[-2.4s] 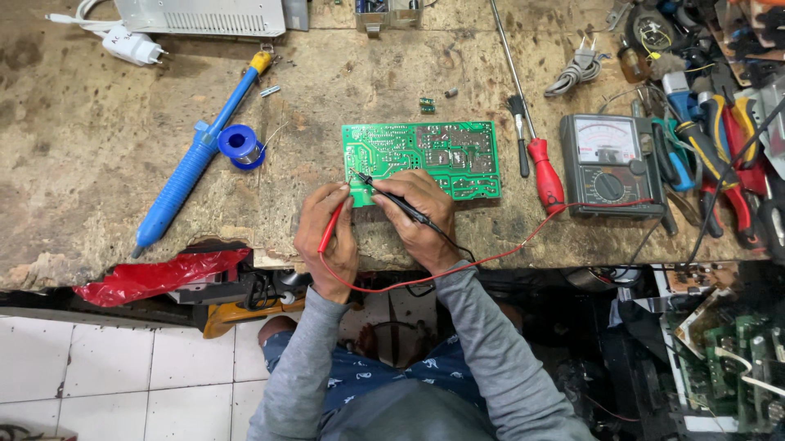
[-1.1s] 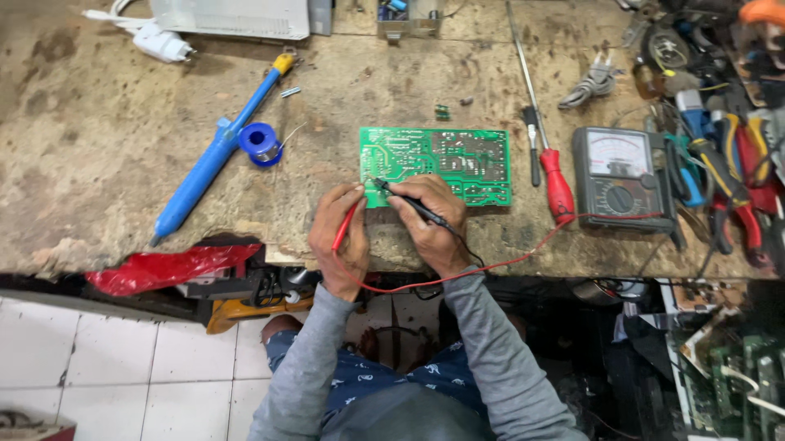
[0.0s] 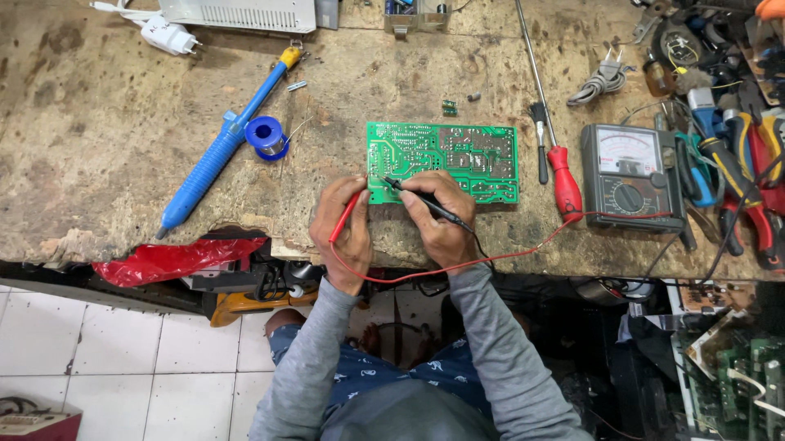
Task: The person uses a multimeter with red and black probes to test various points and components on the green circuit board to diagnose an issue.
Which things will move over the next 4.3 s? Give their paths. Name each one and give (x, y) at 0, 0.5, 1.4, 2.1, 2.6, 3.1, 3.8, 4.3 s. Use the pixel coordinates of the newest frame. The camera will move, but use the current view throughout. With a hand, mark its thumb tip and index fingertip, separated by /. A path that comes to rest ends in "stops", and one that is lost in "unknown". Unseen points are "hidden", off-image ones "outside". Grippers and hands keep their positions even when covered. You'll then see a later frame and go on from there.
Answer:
red multimeter probe: (345, 216) (346, 210) (346, 210) (341, 202) (342, 203) (341, 202) (337, 193) (338, 192)
black multimeter probe: (426, 202) (422, 202) (425, 203) (424, 204) (424, 204) (435, 176) (421, 186) (419, 187)
left hand: (365, 191)/(363, 183) (366, 187)/(366, 180) (368, 187)/(368, 180) (367, 181)/(365, 175) (366, 181)/(366, 175) (366, 181)/(366, 177) (358, 172)/(358, 167) (360, 172)/(361, 166)
right hand: (405, 190)/(405, 185) (400, 194)/(400, 188) (402, 196)/(400, 189) (402, 195)/(401, 189) (403, 194)/(401, 189) (408, 168)/(409, 161) (399, 179)/(397, 171) (398, 182)/(396, 173)

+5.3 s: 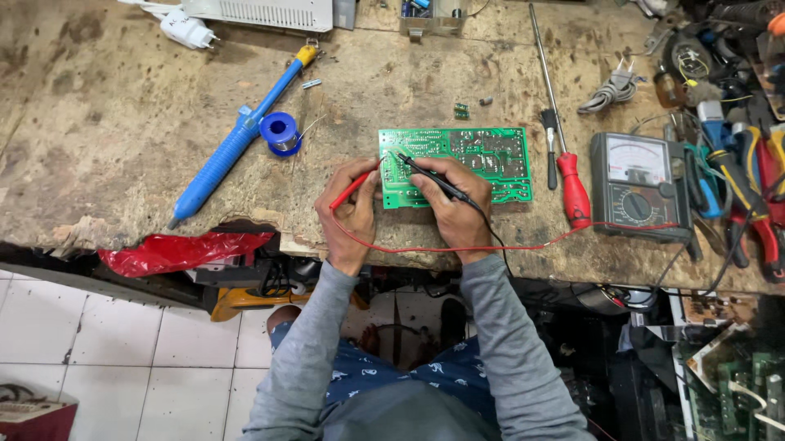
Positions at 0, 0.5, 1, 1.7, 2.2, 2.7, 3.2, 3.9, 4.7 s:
green circuit board: (455, 167) (455, 167) (455, 167) (455, 167) (455, 167) (455, 167) (458, 161) (446, 149) (446, 152)
black multimeter probe: (435, 179) (430, 179) (431, 181) (430, 182) (434, 186) (434, 186) (568, 193) (551, 191) (549, 187)
left hand: (373, 171)/(373, 164) (372, 170)/(374, 165) (374, 171)/(375, 165) (375, 172)/(375, 163) (375, 169)/(377, 160) (375, 169)/(377, 162) (393, 182)/(371, 160) (369, 169)/(361, 142) (368, 172)/(364, 148)
right hand: (416, 174)/(416, 162) (410, 177)/(409, 164) (411, 176)/(409, 163) (412, 176)/(409, 164) (414, 182)/(412, 169) (413, 181)/(413, 171) (542, 167)/(551, 149) (509, 183)/(535, 148) (507, 178)/(531, 146)

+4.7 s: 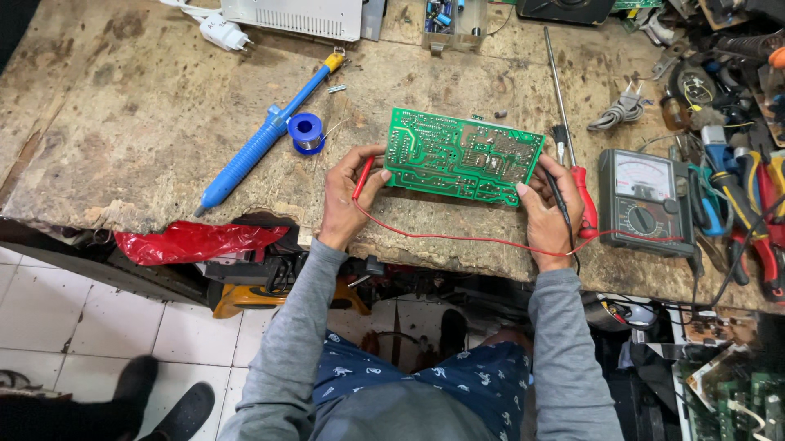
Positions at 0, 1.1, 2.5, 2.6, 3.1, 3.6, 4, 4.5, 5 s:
red multimeter probe: (363, 178) (363, 179) (373, 178) (375, 178) (376, 175) (381, 176) (436, 198) stops
black multimeter probe: (558, 196) (557, 200) (550, 238) (550, 238) (545, 239) stops
left hand: (388, 171)/(385, 148) (384, 172)/(387, 147) (391, 170)/(388, 144) (392, 169)/(389, 143) (393, 165)/(389, 140) (392, 156)/(382, 133) (459, 193)/(458, 179) stops
right hand: (519, 185)/(542, 156) (523, 188)/(540, 157) (536, 217)/(531, 208) (536, 217)/(531, 208) (530, 215)/(528, 206) stops

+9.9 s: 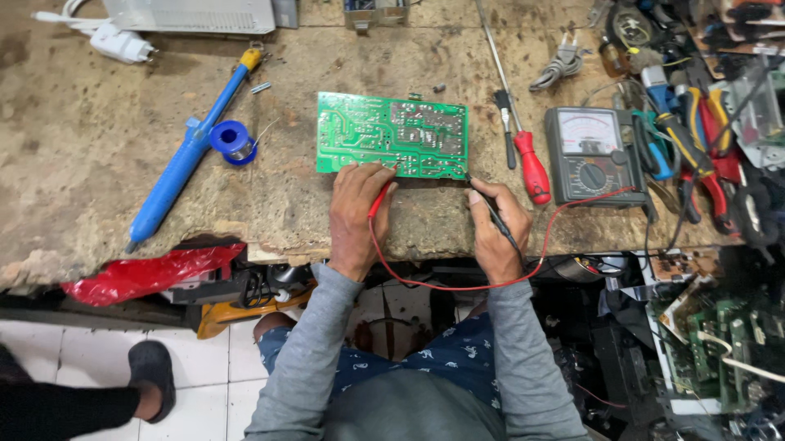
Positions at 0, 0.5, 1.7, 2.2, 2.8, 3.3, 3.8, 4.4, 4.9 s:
red multimeter probe: (379, 200) (379, 197) (324, 203) (329, 204) (338, 206) (343, 206) (339, 208) (344, 206) (318, 210)
black multimeter probe: (494, 216) (492, 214) (490, 212) (416, 179) (411, 188) (411, 188) (415, 193) stops
left hand: (398, 185)/(395, 172) (398, 184)/(395, 168) (339, 179)/(336, 164) (348, 188)/(346, 174) (359, 190)/(359, 176) (363, 191)/(363, 177) (359, 187)/(359, 172) (361, 186)/(364, 169) (332, 184)/(333, 166)
right hand: (475, 192)/(473, 181) (476, 193)/(473, 183) (474, 195)/(471, 184) (396, 165)/(389, 157) (389, 178)/(385, 170) (390, 179)/(386, 172) (392, 182)/(390, 178) stops

